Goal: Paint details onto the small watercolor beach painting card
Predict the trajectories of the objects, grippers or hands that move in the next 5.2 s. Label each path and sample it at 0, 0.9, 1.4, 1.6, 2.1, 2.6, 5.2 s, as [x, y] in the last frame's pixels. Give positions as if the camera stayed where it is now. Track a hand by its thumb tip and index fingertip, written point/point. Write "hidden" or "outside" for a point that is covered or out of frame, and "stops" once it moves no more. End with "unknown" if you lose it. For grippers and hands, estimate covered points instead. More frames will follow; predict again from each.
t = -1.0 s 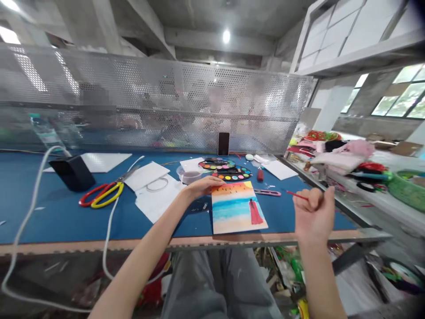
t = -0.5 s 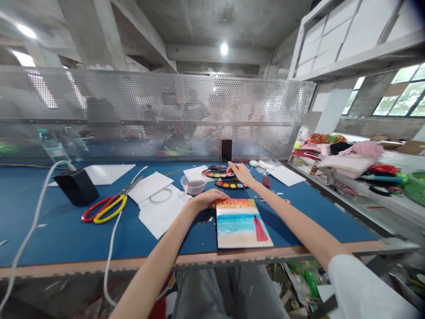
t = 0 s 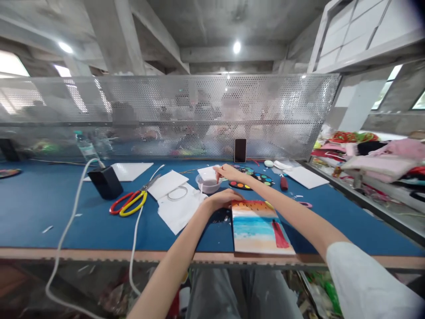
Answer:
thin red paintbrush: [222, 172] [249, 166] stops
right hand: [209, 163]/[213, 177] [244, 158]/[242, 173] stops

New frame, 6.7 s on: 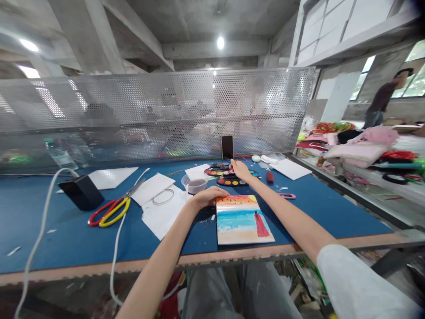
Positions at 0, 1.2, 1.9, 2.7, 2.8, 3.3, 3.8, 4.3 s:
thin red paintbrush: [234, 165] [235, 221] [239, 216] [249, 206] [242, 212] [245, 205] [255, 200] [264, 199]
right hand: [231, 158]/[229, 170] [234, 223]/[229, 229] [238, 217]/[233, 222] [249, 209]/[242, 213] [245, 210]/[239, 215] [252, 204]/[245, 210] [259, 198]/[252, 204] [264, 196]/[256, 203]

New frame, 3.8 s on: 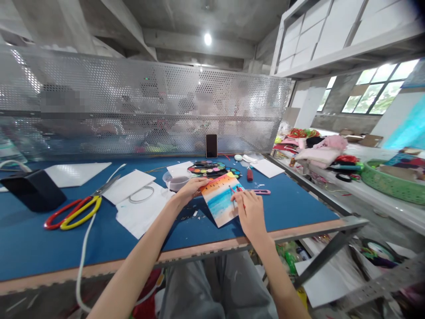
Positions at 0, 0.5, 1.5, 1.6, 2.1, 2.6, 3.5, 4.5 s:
thin red paintbrush: [236, 197] [243, 195] [251, 195] [248, 195] [237, 197] [222, 210] [223, 206] [245, 198]
right hand: [240, 195]/[233, 201] [244, 192]/[237, 200] [254, 189]/[246, 196] [250, 189]/[243, 197] [242, 194]/[234, 202] [226, 205]/[220, 213] [226, 205]/[219, 211] [244, 194]/[237, 200]

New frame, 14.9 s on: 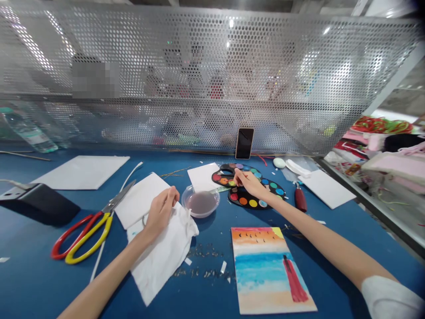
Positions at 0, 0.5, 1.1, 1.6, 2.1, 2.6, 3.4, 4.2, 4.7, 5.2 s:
thin red paintbrush: [237, 174] [237, 174] [237, 173] [238, 173] [237, 173] [237, 173] [237, 174] [237, 174] [257, 164] [256, 179]
right hand: [236, 168]/[236, 184] [235, 168]/[236, 185] [236, 168]/[236, 185] [236, 167]/[237, 184] [235, 168]/[236, 184] [235, 168]/[236, 184] [235, 169]/[236, 185] [236, 166]/[236, 183] [255, 156]/[252, 174] [254, 171]/[255, 189]

